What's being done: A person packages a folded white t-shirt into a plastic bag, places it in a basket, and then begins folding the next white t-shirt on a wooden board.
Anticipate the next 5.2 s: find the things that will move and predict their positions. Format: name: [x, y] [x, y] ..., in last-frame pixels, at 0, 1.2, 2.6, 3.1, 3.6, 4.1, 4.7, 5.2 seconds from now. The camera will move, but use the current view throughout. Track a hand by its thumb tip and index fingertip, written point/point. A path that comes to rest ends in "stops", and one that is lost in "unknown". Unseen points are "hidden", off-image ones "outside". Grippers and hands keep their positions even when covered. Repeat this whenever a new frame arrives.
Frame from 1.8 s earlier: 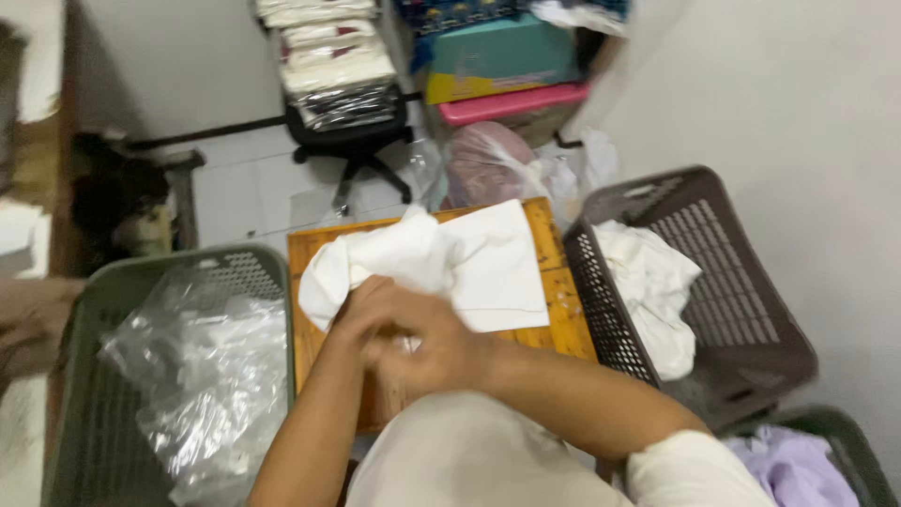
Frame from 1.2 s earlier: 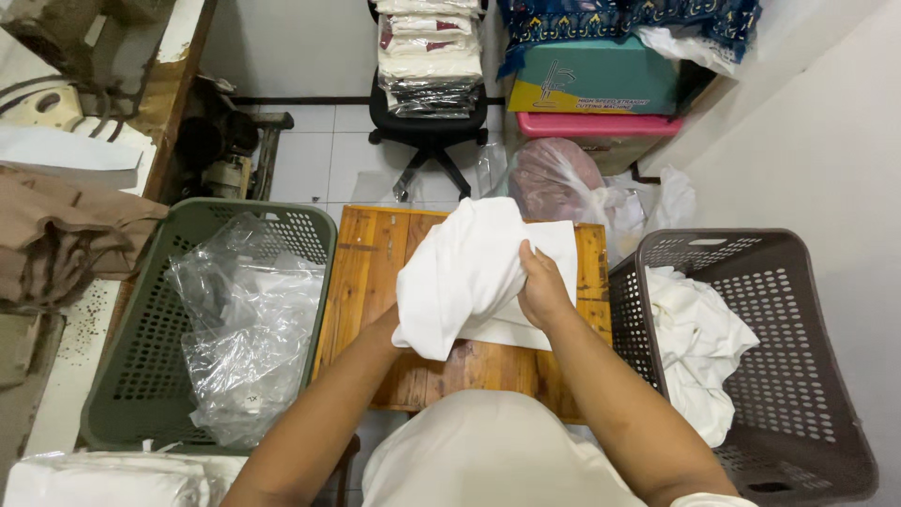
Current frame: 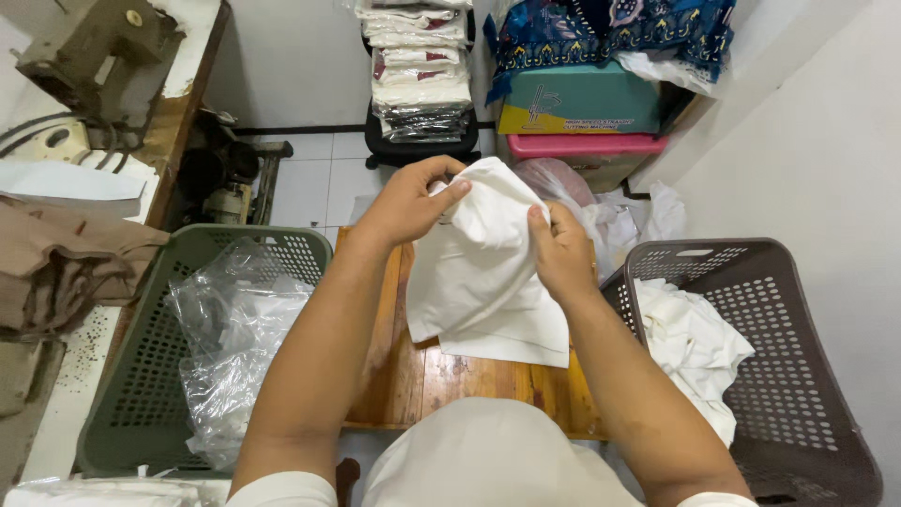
white t-shirt: [479, 261] [453, 290] [467, 288] [426, 253] [413, 245] [450, 283] [473, 302] [480, 331]
left hand: [469, 186]/[473, 174] [378, 223]/[362, 209] [455, 230]/[458, 220] [337, 185]/[341, 171] [231, 157]/[222, 156] [363, 250]/[308, 220] [425, 350]/[422, 330] [430, 388]/[426, 344]
right hand: [540, 205]/[525, 211] [487, 226]/[480, 228] [487, 227]/[509, 174] [485, 289]/[494, 281] [542, 241]/[560, 233] [536, 251]/[538, 253] [570, 319]/[559, 309] [550, 411]/[547, 397]

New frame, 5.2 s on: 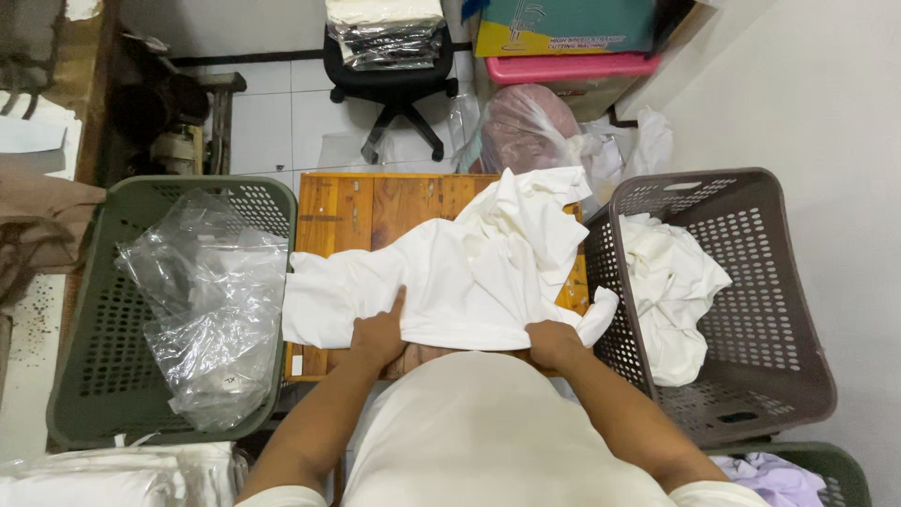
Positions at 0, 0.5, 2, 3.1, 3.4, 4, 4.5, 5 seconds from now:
white t-shirt: [458, 275] [455, 265] [450, 127] [430, 226] [423, 257] [431, 258] [429, 232] [434, 224]
left hand: [408, 335]/[401, 291] [413, 308]/[385, 262] [352, 126]/[347, 95] [273, 292]/[281, 291] [271, 330]/[276, 329] [270, 288]/[276, 283] [297, 270]/[271, 284] [238, 235]/[234, 231]
right hand: [530, 349]/[528, 335] [526, 308]/[530, 279] [545, 107]/[537, 74] [607, 260]/[590, 244] [577, 327]/[568, 318] [571, 315]/[567, 307] [551, 283]/[573, 264] [567, 280]/[575, 284]

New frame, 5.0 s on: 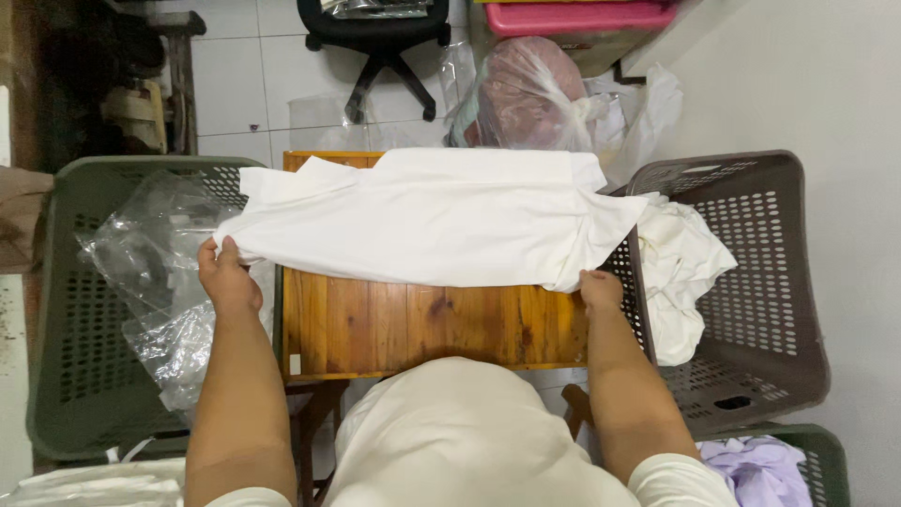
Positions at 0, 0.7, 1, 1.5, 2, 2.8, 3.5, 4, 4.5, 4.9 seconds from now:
white t-shirt: [443, 218] [424, 216] [417, 199] [436, 233] [464, 224] [453, 242] [429, 219] [430, 211] [434, 239] [435, 252]
left hand: [226, 241]/[220, 236] [193, 216]/[184, 214] [117, 182]/[106, 181] [241, 183]/[231, 161] [387, 282]/[394, 267] [280, 258]/[370, 238] [307, 265]/[259, 247] [405, 257]/[406, 252] [361, 306]/[364, 291] [342, 336]/[345, 328]
right hand: [580, 272]/[588, 275] [602, 243]/[604, 253] [694, 193]/[681, 187] [583, 265]/[610, 235] [466, 256]/[473, 253] [405, 319]/[400, 301] [545, 232]/[545, 203] [510, 236]/[509, 225] [546, 328]/[530, 305] [574, 307]/[563, 309]

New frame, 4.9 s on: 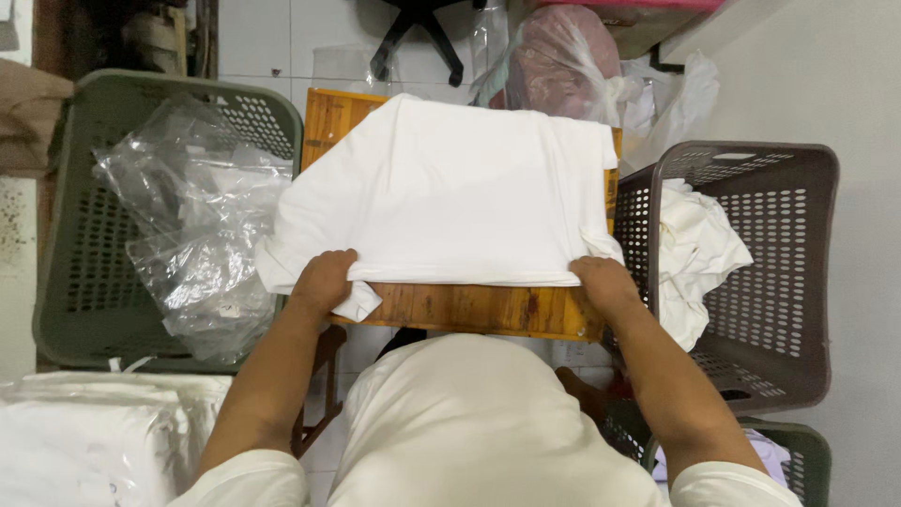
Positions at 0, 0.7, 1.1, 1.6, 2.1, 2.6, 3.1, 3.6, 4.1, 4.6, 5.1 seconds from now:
white t-shirt: [450, 200] [471, 216] [481, 213] [450, 151] [480, 134] [485, 146] [459, 67] [511, 100] outside [481, 105] [453, 193]
left hand: [347, 273]/[351, 266] [361, 310]/[347, 292] [321, 278]/[318, 266] [261, 104]/[253, 91] [362, 135]/[350, 128] [359, 113]/[358, 105] outside outside outside [303, 49]/[292, 47] [306, 238]/[320, 231]
right hand: [585, 272]/[573, 273] [610, 285]/[605, 278] [591, 313]/[592, 300] [660, 167]/[658, 149] [630, 170]/[627, 169] [612, 196]/[617, 186] [608, 195]/[602, 186] [659, 164]/[649, 158] [647, 146]/[641, 139] [682, 155]/[683, 157] [613, 293]/[599, 274]

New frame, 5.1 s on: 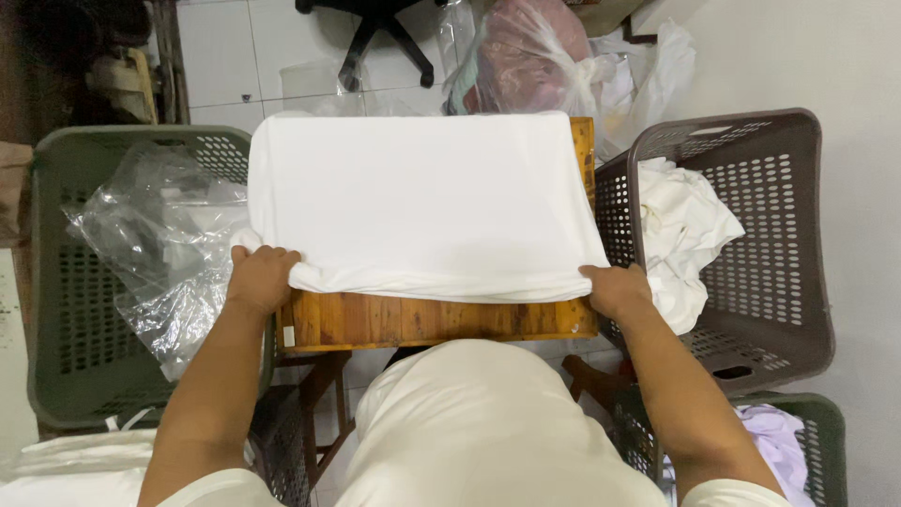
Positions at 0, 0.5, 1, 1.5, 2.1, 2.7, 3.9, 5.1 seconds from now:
white t-shirt: [422, 208] [438, 234] [435, 242] [429, 240] [427, 215] [433, 212] [399, 217] [437, 223]
left hand: [280, 274]/[294, 264] [295, 335]/[306, 330] [329, 387]/[320, 343] [281, 310]/[295, 289] [275, 271]/[248, 254] [239, 295]/[241, 306] [179, 318]/[185, 322] [360, 314]/[353, 312]
right hand: [598, 289]/[582, 270] [604, 363]/[611, 343] [637, 358]/[636, 349] [643, 319]/[640, 300] [612, 219]/[623, 186] [592, 280]/[613, 287] [618, 300]/[622, 319] [625, 307]/[628, 306]

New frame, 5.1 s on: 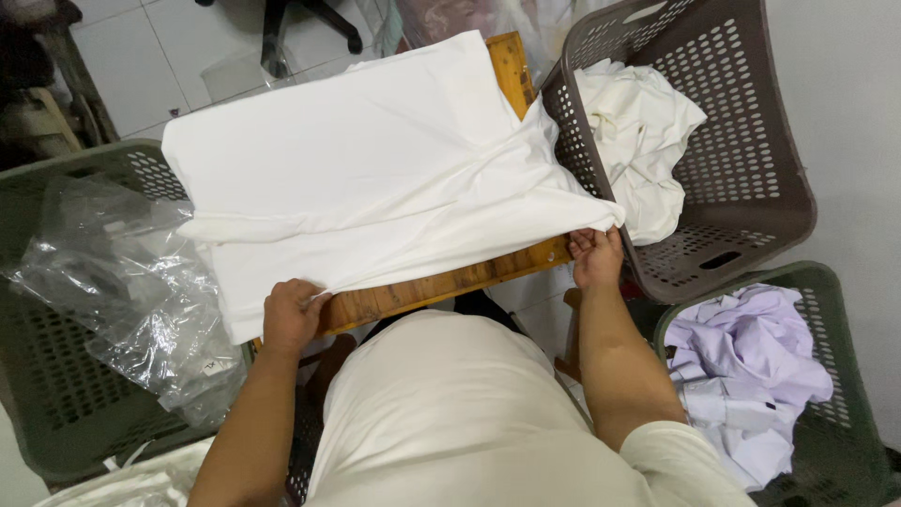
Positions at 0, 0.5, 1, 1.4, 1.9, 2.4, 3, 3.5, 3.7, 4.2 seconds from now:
white t-shirt: [380, 183] [371, 189] [367, 190] [372, 189] [382, 184] [375, 187] [380, 176] [378, 170] [390, 168] [404, 165]
left hand: [328, 295]/[321, 295] [353, 311]/[348, 289] [404, 287]/[396, 268] [372, 285]/[344, 260] [335, 296]/[300, 278] [321, 317]/[255, 294] [321, 313]/[265, 311] [391, 255]/[374, 220] [442, 224]/[445, 197] [431, 189]/[402, 160]
right hand: [594, 221]/[597, 220] [544, 212]/[557, 202] [553, 185]/[551, 158] [525, 252]/[521, 200] [488, 255]/[492, 209] [495, 209]/[507, 175] [485, 125]/[490, 121] [481, 227]/[484, 217] [491, 252]/[491, 231] [524, 274]/[515, 241]

